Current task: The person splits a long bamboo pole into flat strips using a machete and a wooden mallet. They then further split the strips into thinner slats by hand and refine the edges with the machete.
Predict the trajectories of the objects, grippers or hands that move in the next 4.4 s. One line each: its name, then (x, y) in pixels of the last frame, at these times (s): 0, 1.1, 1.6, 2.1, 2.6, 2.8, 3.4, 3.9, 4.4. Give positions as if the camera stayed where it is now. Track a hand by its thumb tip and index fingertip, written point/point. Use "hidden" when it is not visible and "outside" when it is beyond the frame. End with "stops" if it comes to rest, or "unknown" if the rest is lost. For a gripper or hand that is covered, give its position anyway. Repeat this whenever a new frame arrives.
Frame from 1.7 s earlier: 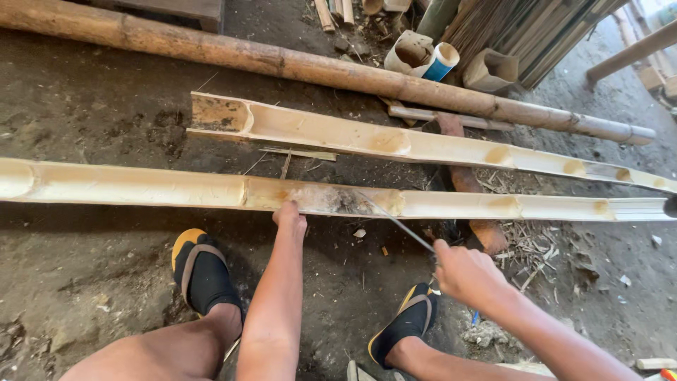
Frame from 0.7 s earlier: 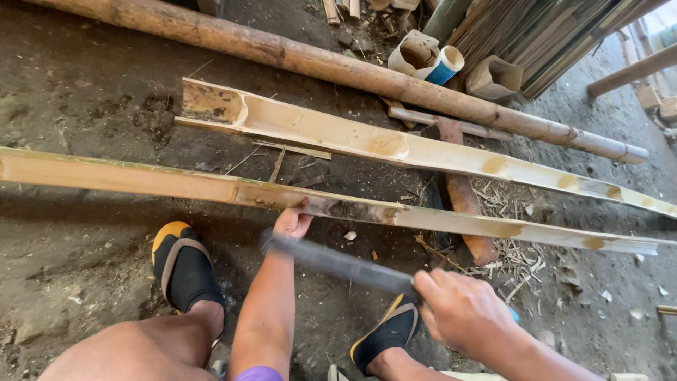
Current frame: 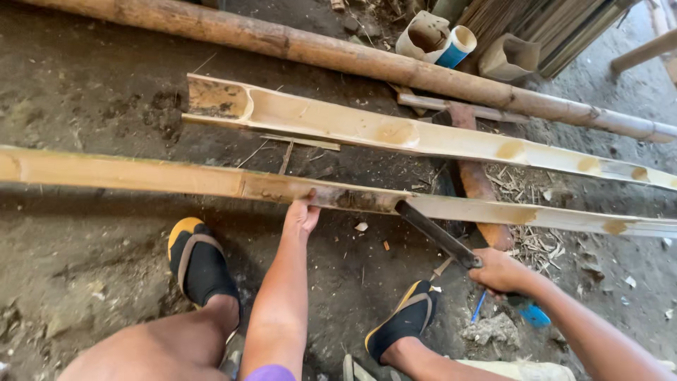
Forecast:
machete: (444, 240) (460, 220) (453, 222) (428, 228) (376, 255) (462, 230) (399, 270) (471, 227) (467, 229)
split bamboo length with a dark patch in the middle: (344, 198) (278, 174) (223, 172) (217, 174) (222, 175) (223, 174) (227, 175) (222, 176) (219, 177)
left hand: (319, 182)/(311, 171) (332, 174)/(328, 171) (293, 177)/(287, 175) (292, 178)/(286, 177) (310, 179)/(302, 180) (316, 180)/(302, 179) (325, 172)/(317, 174) (318, 179)/(313, 174) (319, 175)/(320, 173)
right hand: (477, 273)/(479, 271) (495, 248)/(497, 243) (491, 255)/(491, 249) (465, 258)/(464, 253) (441, 291)/(443, 270) (495, 263)/(498, 256) (479, 272)/(474, 261) (517, 257)/(516, 246) (513, 246)/(511, 234)

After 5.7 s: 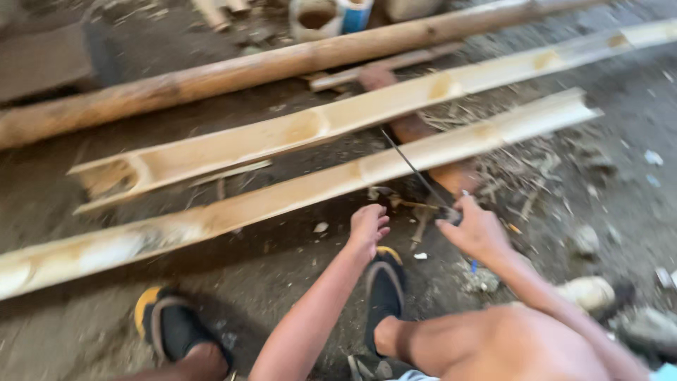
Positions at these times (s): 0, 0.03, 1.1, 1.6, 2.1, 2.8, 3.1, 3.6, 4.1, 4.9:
machete: (420, 177) (428, 178) (492, 250) stops
split bamboo length with a dark patch in the middle: (153, 239) (153, 239) (154, 236) (77, 254) outside outside outside (42, 292) (43, 304) outside
left hand: (375, 205)/(375, 203) (378, 204)/(375, 199) (336, 199)/(335, 166) (272, 220)/(276, 185) (184, 266)/(187, 223) (243, 233)/(244, 219) (258, 222)/(260, 210) (279, 223)/(278, 214) (278, 242)/(275, 240) (268, 237)/(267, 235)
right hand: (440, 222)/(459, 207) (441, 227)/(460, 215) (363, 196)/(371, 201) (367, 199)/(374, 177) (314, 238)/(283, 230) (314, 206)/(314, 195) (323, 216)/(322, 205) (333, 204)/(321, 191) (351, 219)/(341, 213) (358, 208)/(349, 200)

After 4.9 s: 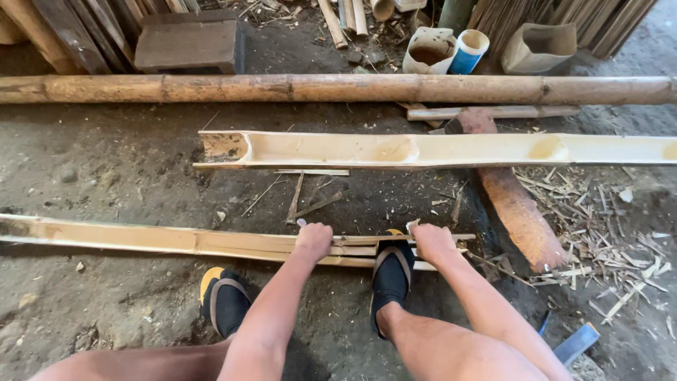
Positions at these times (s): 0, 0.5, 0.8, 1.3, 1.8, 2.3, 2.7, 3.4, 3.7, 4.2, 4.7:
split bamboo length with a dark patch in the middle: (106, 236) outside stops
long narrow bamboo strips: hidden (197, 233) (98, 227) outside outside outside outside outside outside outside (37, 213)
left hand: (325, 243)/(325, 241) (325, 227)/(327, 227) (306, 176)/(307, 172) (119, 191)/(145, 192) outside outside outside (19, 162)/(53, 149) outside (27, 141)/(46, 153) (115, 189)/(115, 195)
right hand: (423, 246)/(415, 235) (436, 221)/(429, 217) (427, 154)/(420, 137) (412, 145)/(395, 126) (502, 57)/(462, 23) (422, 124)/(441, 108) (406, 145)/(422, 140) (417, 140)/(425, 113) (414, 131)/(429, 96) (435, 165)/(451, 131) (384, 246)/(370, 225)

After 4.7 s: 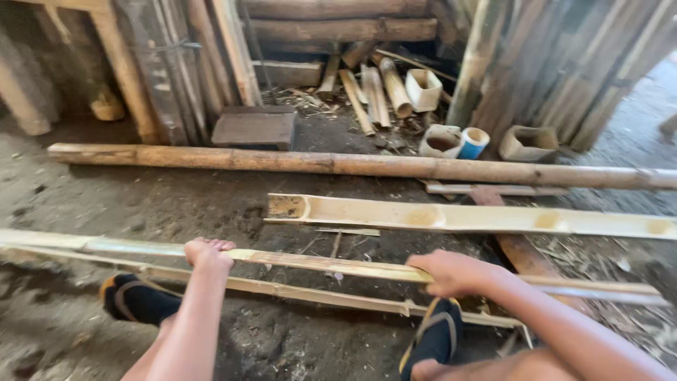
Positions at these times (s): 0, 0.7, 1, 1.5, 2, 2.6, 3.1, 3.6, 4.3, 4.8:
long narrow bamboo strips: (159, 249) (300, 258) (368, 260) (385, 274) (362, 194) (370, 209) (375, 225) (256, 213) (324, 264) (363, 254)
left hand: (201, 236)/(201, 241) (326, 245)/(332, 252) (450, 250)/(454, 249) (277, 247)/(302, 245) (223, 178)/(231, 193) (264, 181)/(272, 191) (287, 199)/(290, 205) (251, 218)/(273, 223) (290, 252)/(294, 247) (533, 271)/(517, 261)
right hand: (428, 294)/(413, 276) (486, 314)/(486, 258) (505, 286)/(492, 260) (555, 297)/(552, 283) (525, 220)/(525, 200) (566, 244)/(567, 229) (546, 258)/(542, 232) (323, 228)/(323, 211) (512, 266)/(495, 272) (496, 255)/(491, 254)

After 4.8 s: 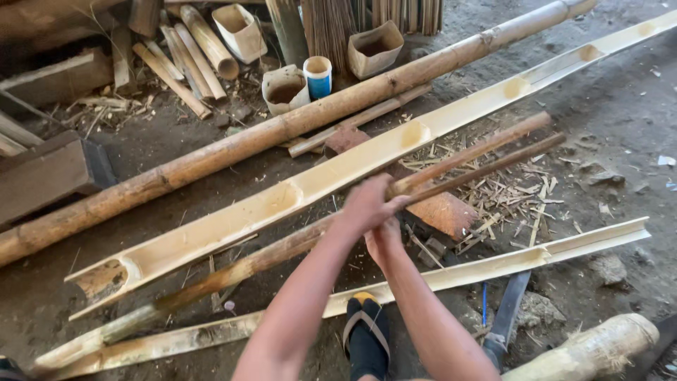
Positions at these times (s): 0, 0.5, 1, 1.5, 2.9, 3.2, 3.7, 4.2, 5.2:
long narrow bamboo strips: (222, 279) (189, 234) (220, 295) (281, 279) (306, 252) (349, 226) (337, 241) (305, 216) (315, 269)
left hand: (404, 202)/(390, 194) (329, 72)/(322, 82) (306, 268)/(281, 227) (430, 205)/(402, 193) (292, 265)/(267, 236) (350, 240)/(320, 247) (416, 197)/(394, 205) (378, 158)/(360, 169) (380, 225)/(357, 239)
right hand: (369, 199)/(365, 198) (412, 301)/(402, 298) (459, 185)/(446, 178) (443, 213)/(415, 205) (490, 176)/(469, 171) (483, 159)/(462, 161) (455, 193)/(436, 195) (493, 250)/(465, 261) (449, 195)/(415, 193)

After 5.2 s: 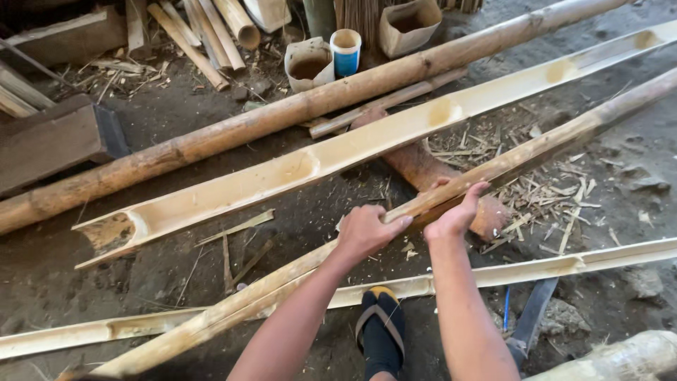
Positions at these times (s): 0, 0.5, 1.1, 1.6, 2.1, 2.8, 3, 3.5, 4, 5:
split bamboo length with a dark patch in the middle: (196, 317) (196, 317) (196, 317) (196, 317) (196, 317) (196, 317) (196, 317) (226, 313) (255, 299) (155, 296)
long narrow bamboo strips: (333, 257) (309, 209) (291, 197) (347, 236) (292, 247) (133, 152) (158, 182) stops
left hand: (409, 218)/(381, 230) (358, 176)/(351, 183) (343, 160)/(345, 168) (342, 256)/(331, 230) (233, 285)/(222, 264) outside (88, 217)/(68, 208) (334, 291)/(332, 264) (305, 298)/(308, 289) (248, 290)/(237, 239)
right hand: (483, 190)/(445, 186) (499, 234)/(470, 251) (488, 232)/(466, 247) (403, 212)/(384, 203) (443, 177)/(422, 185) (238, 98)/(234, 105) (232, 149)/(232, 157) (364, 235)/(362, 239) (500, 229)/(496, 237) (338, 213)/(337, 208)

